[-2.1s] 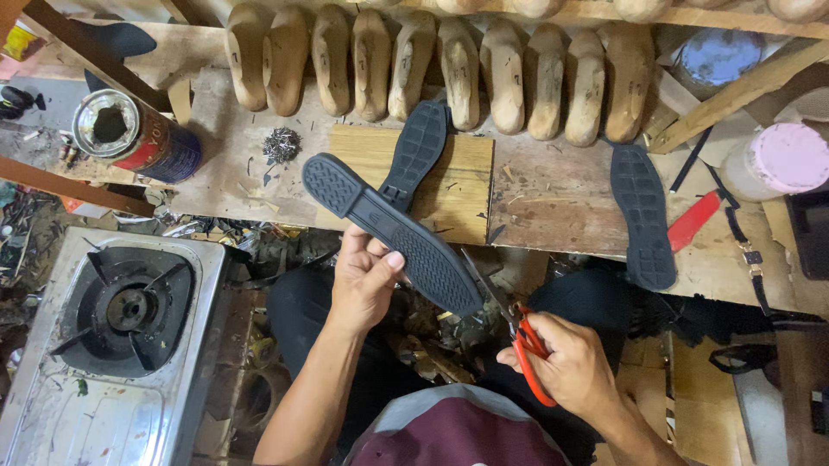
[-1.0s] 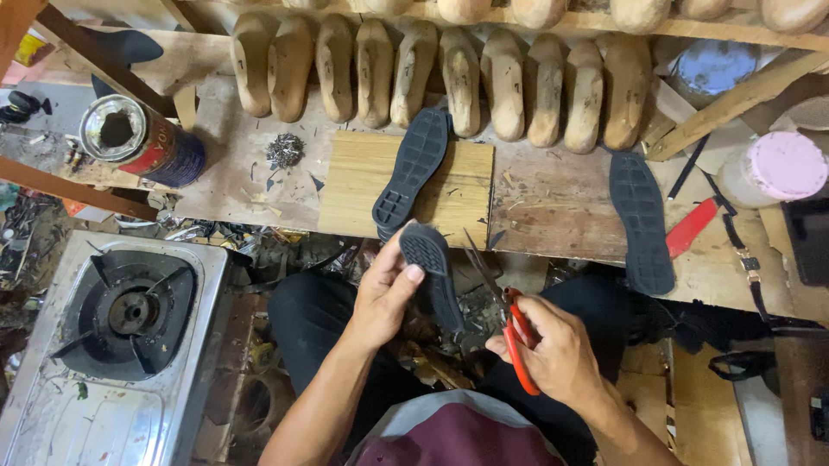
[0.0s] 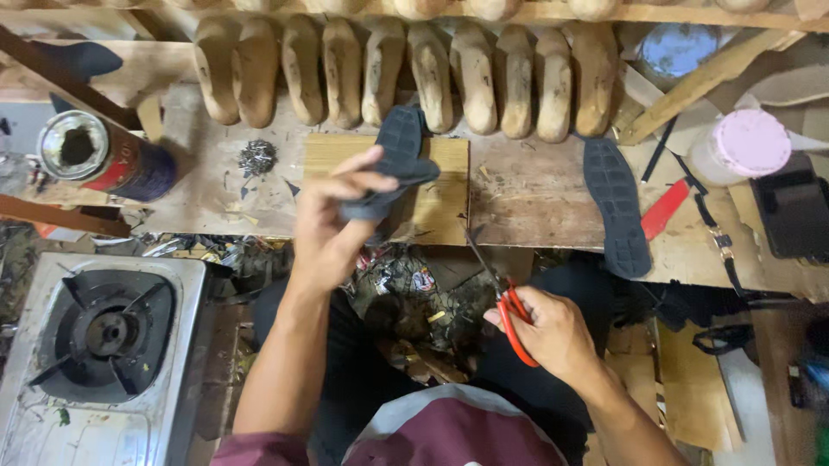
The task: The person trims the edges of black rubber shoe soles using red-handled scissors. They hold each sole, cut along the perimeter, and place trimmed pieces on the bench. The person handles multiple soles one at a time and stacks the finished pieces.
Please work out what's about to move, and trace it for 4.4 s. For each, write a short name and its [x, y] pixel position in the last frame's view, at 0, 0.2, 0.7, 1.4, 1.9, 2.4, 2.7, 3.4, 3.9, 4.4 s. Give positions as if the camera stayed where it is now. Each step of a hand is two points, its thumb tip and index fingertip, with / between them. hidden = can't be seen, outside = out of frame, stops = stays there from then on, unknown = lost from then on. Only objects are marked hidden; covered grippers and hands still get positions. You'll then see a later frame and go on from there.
red-handled scissors: [505, 300] [516, 293] [529, 243] [548, 215] stops
black rubber sole: [391, 188] [393, 166] [392, 167] [386, 161] [386, 161] [386, 161] [386, 161] [386, 161] hidden hidden
stack of black rubber soles: [399, 145] [399, 145] [399, 145] [399, 145] [399, 145] [399, 145] [399, 145] [399, 145] [399, 145] [402, 185]
black rubber sole: [617, 207] [617, 207] [617, 207] [607, 197] [620, 202] [635, 167] [609, 201] [478, 235] [384, 167] [383, 162]
black rubber sole: hidden hidden hidden hidden [620, 225] [620, 225] [619, 222] [483, 247] hidden hidden
left hand: [376, 208]/[359, 195] [368, 216]/[369, 196] [387, 221]/[372, 188] [375, 213]/[360, 184] [380, 215]/[360, 181] [419, 274]/[421, 244] [425, 297]/[429, 273] [492, 249]/[490, 228] [394, 144]/[381, 124] [403, 157]/[392, 173]
right hand: [490, 316]/[508, 307] [500, 309]/[521, 304] [517, 261]/[547, 256] [576, 240]/[606, 212] [636, 223]/[638, 203] [638, 217]/[648, 200] [583, 251]/[604, 223] [483, 311]/[494, 279] [449, 342]/[456, 309] [449, 359]/[455, 332]

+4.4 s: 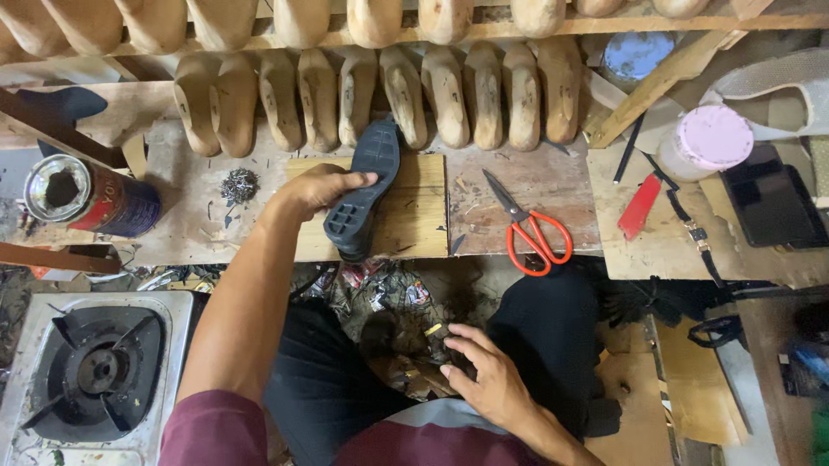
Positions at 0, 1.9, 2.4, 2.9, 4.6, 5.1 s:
stack of black rubber soles: [364, 203] hidden [373, 199] [367, 189] [397, 265] [536, 280]
black rubber sole: [363, 181] hidden [334, 216] [326, 198] [375, 278] [515, 279]
green fabric bag: hidden outside outside outside hidden [778, 120]
right hand: [445, 370]/[450, 343] outside outside outside unknown

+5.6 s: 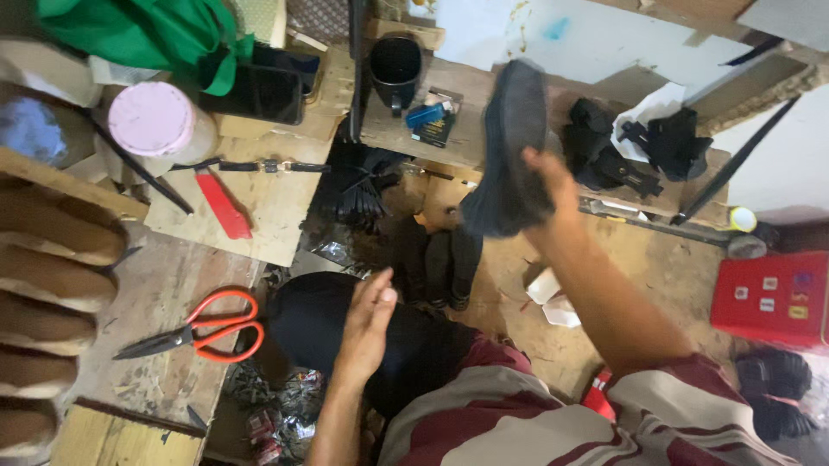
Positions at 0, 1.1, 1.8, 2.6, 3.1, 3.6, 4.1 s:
stack of black rubber soles: [510, 155] [479, 117] [487, 111] [475, 127] stops
black rubber sole: [521, 136] [484, 94] [492, 79] [480, 94] stops
blue lighter and small dark pack: [431, 118] [431, 118] [431, 118] [432, 123] [425, 131] [419, 106] outside
left hand: [389, 290]/[390, 270] [415, 292]/[408, 271] [358, 306]/[346, 283] [187, 384]/[173, 374] [181, 392]/[172, 380] [172, 401]/[162, 388] [174, 396]/[162, 385]
right hand: [524, 150]/[522, 137] [499, 74]/[494, 76] [476, 123]/[477, 95] [461, 136]/[462, 93] [438, 143]/[427, 109] [437, 124]/[430, 86] outside

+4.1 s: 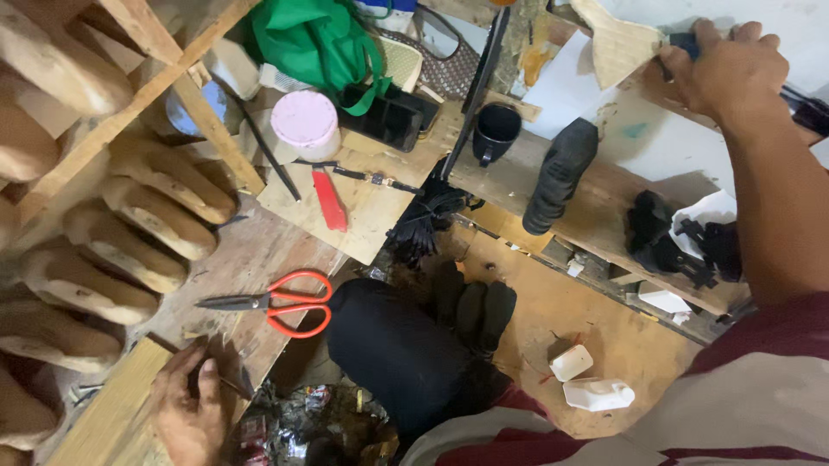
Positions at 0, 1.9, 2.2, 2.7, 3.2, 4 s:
bundle of black fabric pieces: [684, 241] [684, 241] [684, 241] [686, 240] [708, 226] hidden
left hand: [210, 358]/[202, 345] [201, 351]/[202, 339] [199, 330]/[209, 325] [197, 349]/[193, 336] [205, 349]/[196, 339] [329, 323]/[295, 279]
right hand: [659, 44]/[703, 14] [624, 72]/[635, 63] [669, 208]/[682, 177] [672, 264]/[698, 228] [728, 229]/[745, 223] unknown

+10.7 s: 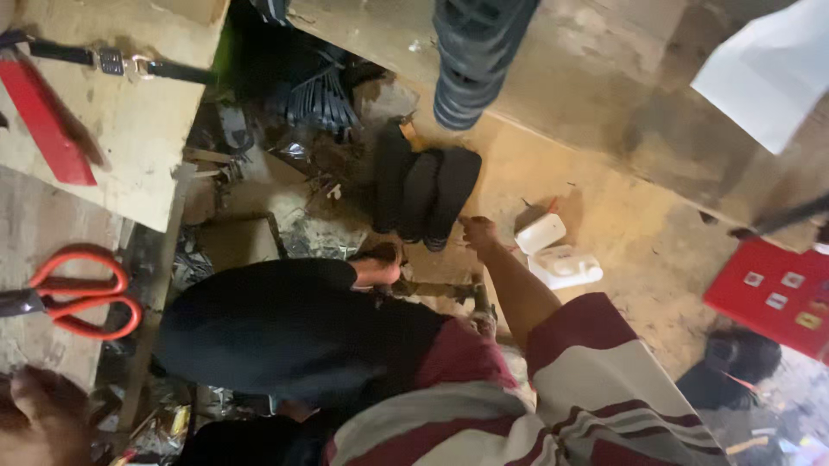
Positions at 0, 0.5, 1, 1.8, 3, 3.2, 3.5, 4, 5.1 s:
red-handled scissors: [52, 300] [52, 300] [52, 300] [52, 300] [52, 300] [52, 300] [138, 285] [170, 228] [246, 245]
stack of black rubber soles: [452, 194] [452, 183] [488, 206] [110, 334] [130, 300] [127, 281] [106, 310] [108, 311] [116, 254]
black rubber sole: hidden hidden hidden [113, 309] [119, 287] [110, 271] [84, 298] [77, 305] [91, 293]
left hand: [26, 378]/[51, 388] [34, 401]/outside [103, 347]/[28, 360] [180, 327]/[111, 314] [124, 301]/[101, 280] [108, 285]/[93, 265] [115, 315]/[81, 304] [141, 327]/[123, 307] [141, 315]/[138, 284]
right hand: [439, 206]/[453, 207] [423, 180]/[446, 183] [476, 204]/[468, 191] [130, 320]/[101, 301] [71, 286]/[98, 266] [67, 271]/[101, 257] [131, 230]/[117, 200] [233, 197]/[170, 169] [299, 262]/[267, 219]

